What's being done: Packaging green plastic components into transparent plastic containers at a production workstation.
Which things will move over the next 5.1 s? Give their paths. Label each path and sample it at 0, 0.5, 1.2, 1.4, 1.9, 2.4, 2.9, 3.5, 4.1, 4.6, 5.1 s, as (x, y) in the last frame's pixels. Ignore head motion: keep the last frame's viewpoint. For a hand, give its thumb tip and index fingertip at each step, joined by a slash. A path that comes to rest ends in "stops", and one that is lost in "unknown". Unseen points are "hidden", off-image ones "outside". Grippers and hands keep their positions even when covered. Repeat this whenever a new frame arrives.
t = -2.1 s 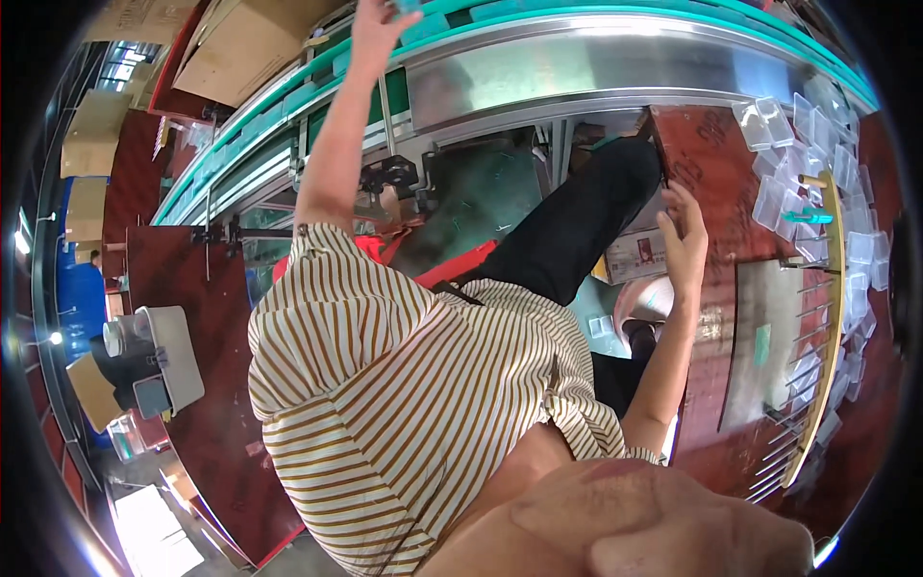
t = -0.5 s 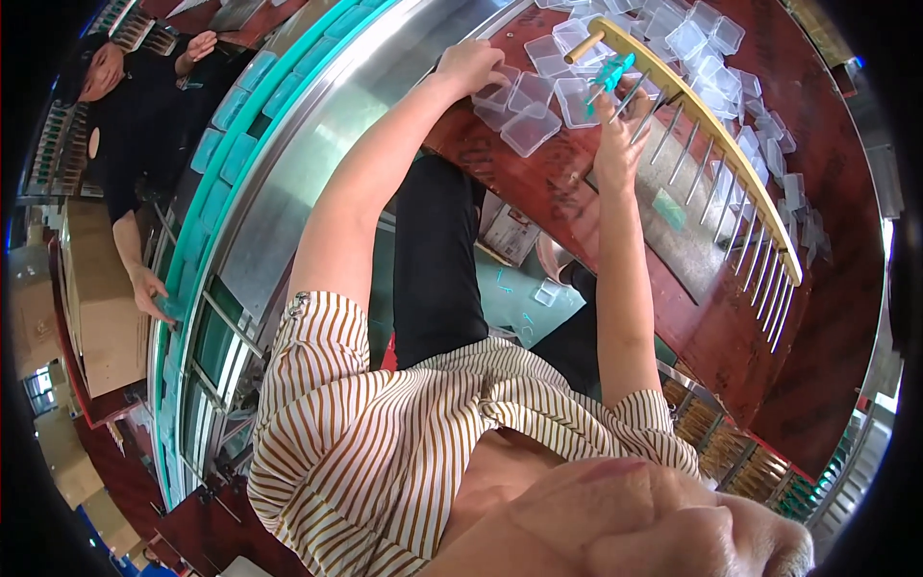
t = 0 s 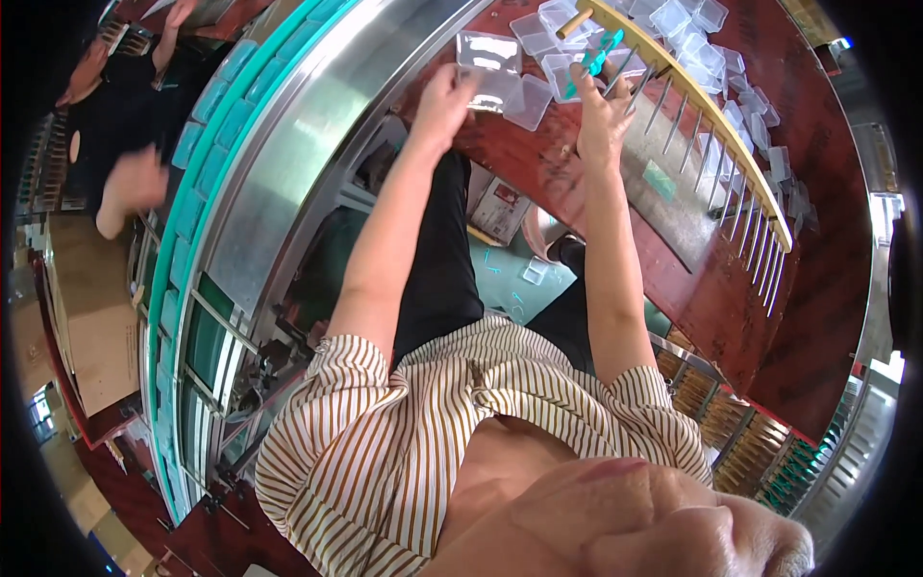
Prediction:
clear hinged plastic box: (487, 72) (524, 134) (491, 109) (473, 122) (495, 154) (514, 172) (431, 211) (154, 277) (171, 275) hidden hidden
bunch of green plastic picks: (586, 71) (535, 147) (501, 126) (482, 139) (499, 167) (514, 171) (436, 205) (155, 275) (172, 273) hidden hidden
bunch of green plastic picks: (610, 42) (610, 42) (605, 51) (566, 86) (491, 170) (514, 174) (425, 220) (154, 279) (170, 277) hidden hidden
wooden rack with bare metal pins: (707, 123) (707, 123) (707, 123) (707, 123) (707, 123) (707, 123) (707, 123) (707, 123) (707, 123) (707, 123) (739, 154)
left hand: (476, 73)/(474, 72) (500, 120)/(523, 125) (464, 104)/(485, 109) (448, 115)/(472, 112) (469, 131)/(506, 139) (476, 150)/(506, 150) (451, 215)/(441, 169) (162, 294)/(139, 279) (176, 298)/(161, 272) (156, 278)/(150, 271) (553, 21)/outside
right hand: (575, 75)/(592, 62) (532, 160)/(546, 124) (610, 61)/(613, 53) (576, 94)/(586, 82) (496, 175)/(494, 140) (529, 185)/(520, 151) (468, 201)/(440, 186) (479, 181)/(459, 161) (487, 177)/(471, 165) (542, 190)/(527, 177) (703, 178)/(709, 154)

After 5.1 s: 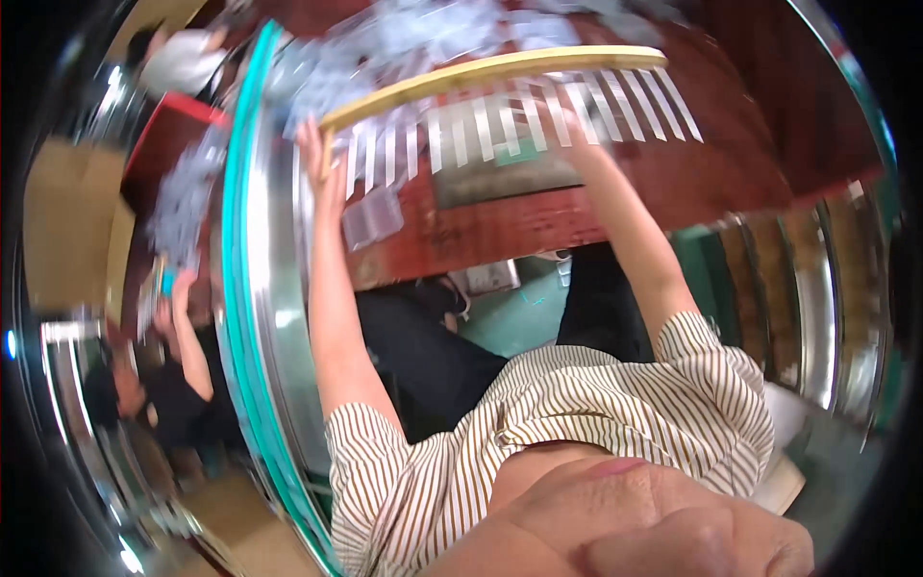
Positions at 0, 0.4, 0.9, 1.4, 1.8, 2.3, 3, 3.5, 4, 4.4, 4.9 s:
wooden rack with bare metal pins: (493, 79) (727, 88) (769, 359) (771, 313) hidden hidden hidden hidden hidden hidden hidden
left hand: (344, 142)/(314, 119) (582, 157)/(578, 112) (651, 250)/(662, 238) (616, 212)/(632, 202) (598, 216)/(618, 204) (612, 218)/(631, 209) (613, 210)/(626, 201) (616, 219)/(632, 208) (621, 224)/(634, 211) (620, 231)/(621, 206) (577, 204)/(571, 177)
right hand: (533, 110)/(525, 84) (594, 157)/(600, 100) (684, 367)/(687, 363) (708, 344)/(707, 340) (757, 302)/(758, 299) (643, 350)/(639, 342) (628, 360)/(624, 360) (617, 393)/(614, 398) (656, 393)/(655, 399) (720, 301)/(721, 307) (757, 266)/(761, 272)

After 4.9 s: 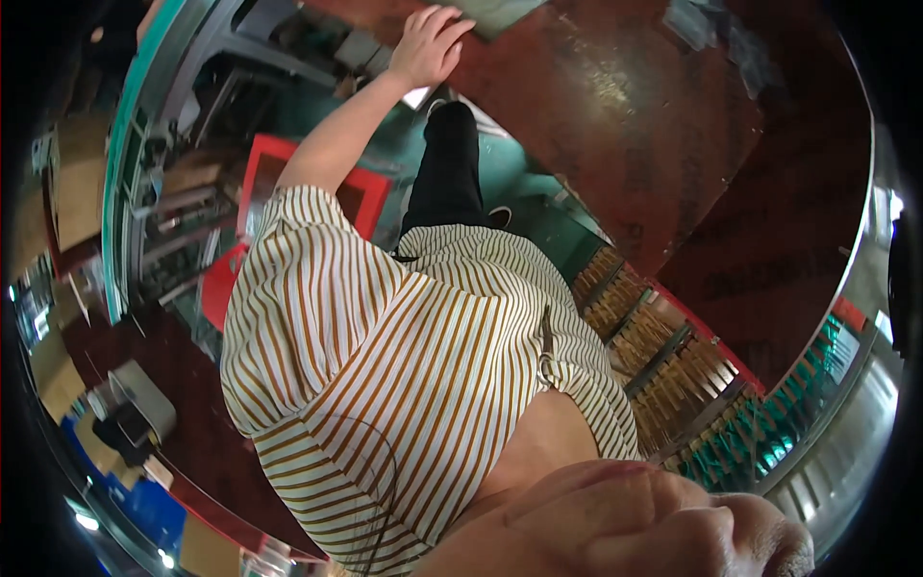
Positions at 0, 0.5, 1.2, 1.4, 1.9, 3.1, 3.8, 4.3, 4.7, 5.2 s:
empty clear hinged plastic box: (462, 144) (462, 144) (462, 144) (462, 142) (444, 172) hidden hidden hidden hidden hidden
left hand: (458, 43)/(471, 20) (448, 87)/(428, 65) (419, 269)/(419, 260) (411, 267)/(413, 260) (425, 262)/(426, 257) (498, 247)/(505, 240) (544, 434)/(549, 434) (576, 465)/(577, 471) (580, 485)/(583, 492) (582, 490)/(588, 498)
right hand: (590, 293)/(589, 302) (553, 271)/(558, 278) (476, 154)/(480, 161) (474, 155)/(476, 163) (474, 189)/(476, 191) (543, 306)/(544, 298) (531, 522)/(534, 533) (546, 519)/(543, 535) (532, 518)/(533, 528) (540, 519)/(544, 527)

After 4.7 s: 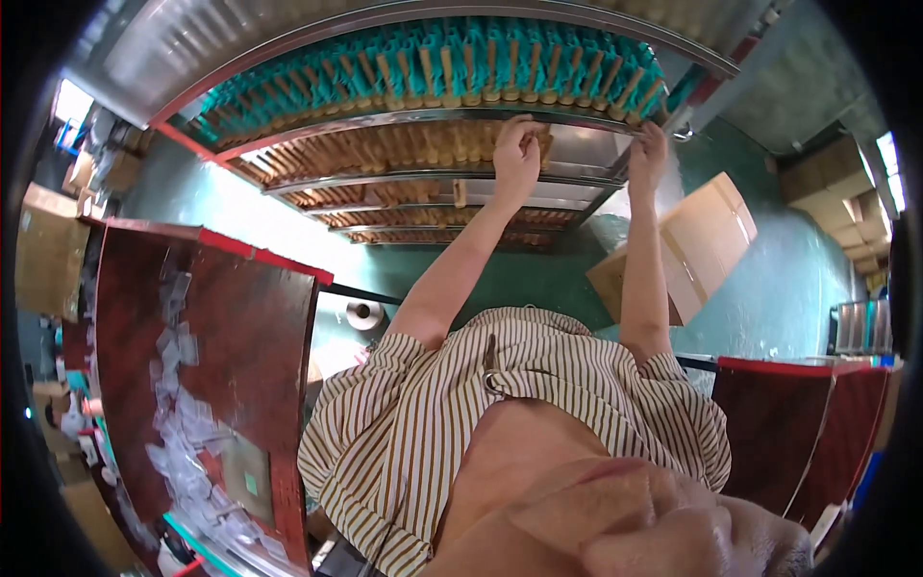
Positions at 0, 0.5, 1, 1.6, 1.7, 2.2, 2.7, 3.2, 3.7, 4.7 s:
stack of wooden racks loaded with green picks: (598, 72) (598, 72) (596, 70) (598, 76) (598, 74) (593, 77) (585, 81) (599, 121) (583, 108) (596, 115)
wooden pin rack loaded with green picks: hidden hidden hidden hidden hidden (520, 69) (511, 74) (518, 101) (499, 85) (507, 92)
left hand: (535, 139)/(539, 127) (539, 129)/(541, 114) (540, 129)/(541, 110) (527, 133)/(517, 105) (530, 131)/(518, 104) (534, 125)/(522, 104) (541, 132)/(531, 129) (497, 203)/(488, 177) (516, 132)/(557, 154) (578, 131)/(607, 163)
right hand: (637, 138)/(651, 123) (630, 127)/(639, 110) (635, 130)/(641, 114) (636, 131)/(644, 115) (636, 130)/(644, 115) (640, 130)/(645, 118) (635, 132)/(631, 131) (664, 220)/(660, 201) (650, 179)/(635, 159) (680, 221)/(664, 198)

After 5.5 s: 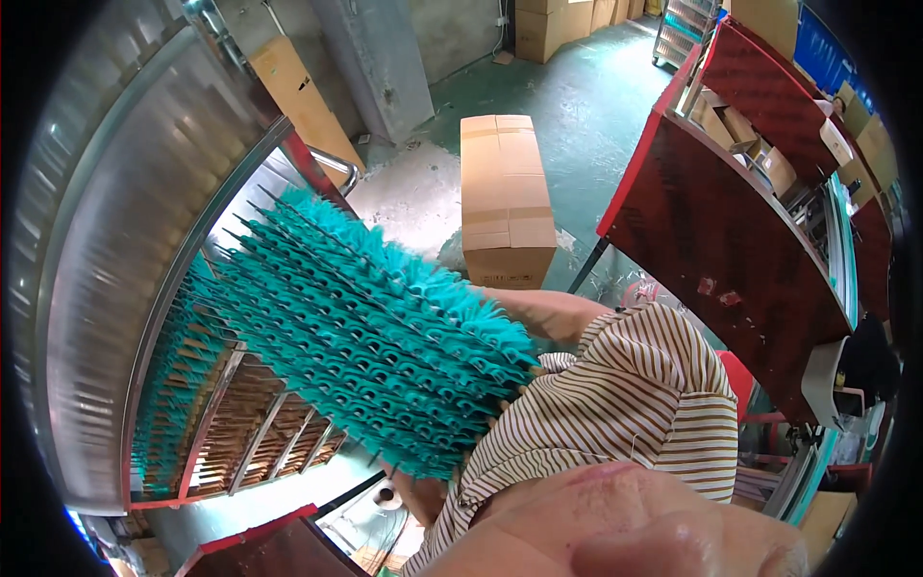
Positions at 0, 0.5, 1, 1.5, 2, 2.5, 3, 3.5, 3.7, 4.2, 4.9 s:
stack of wooden racks loaded with green picks: (368, 332) (388, 331) (363, 347) (339, 465) (357, 499) (308, 513) (311, 518) (295, 529) stops
wooden pin rack loaded with green picks: (310, 387) (326, 396) (356, 456) (404, 559) (396, 560) (335, 568) (337, 573) (339, 576) (334, 575) (334, 575) outside
left hand: (387, 273)/(428, 264) (359, 370)/(376, 346) (358, 435)/(355, 402) (402, 560)/(380, 545) (420, 543)/(400, 528) (347, 565)/(334, 544) (409, 543)/(389, 513) (388, 547)/(370, 528) (464, 531)/(458, 520) (437, 551)/(429, 539) outside/(409, 573)
right hand: (559, 278)/(531, 268) (527, 301)/(503, 306) (485, 312)/(477, 321) (420, 352)/(410, 366) (349, 409)/(372, 419) (330, 462)/(366, 478) (330, 460)/(359, 466) (313, 481)/(322, 497) (353, 461)/(366, 470) (366, 498)/(368, 506) (382, 493)/(384, 500)

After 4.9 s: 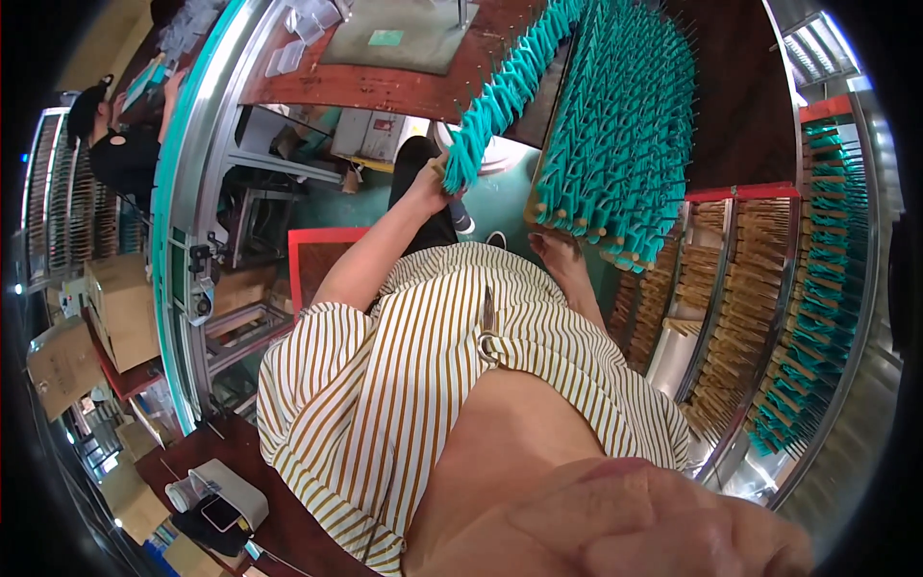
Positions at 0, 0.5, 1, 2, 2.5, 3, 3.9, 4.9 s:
stack of wooden racks loaded with green picks: (617, 130) (620, 129) (618, 100) stops
wooden pin rack loaded with green picks: (505, 94) (452, 82) (395, 42) (349, 13) outside outside outside outside
left hand: (449, 150)/(464, 158) (357, 168)/(370, 175) (294, 103)/(300, 116) (298, 14)/(293, 27) outside outside (256, 10)/(268, 4) (264, 6)/outside
right hand: (545, 237)/(539, 222) (545, 238)/(539, 222) (511, 235)/(511, 225) (564, 31)/(558, 23) (554, 19)/(575, 11) (549, 14)/(569, 15) outside (525, 2)/(549, 3)

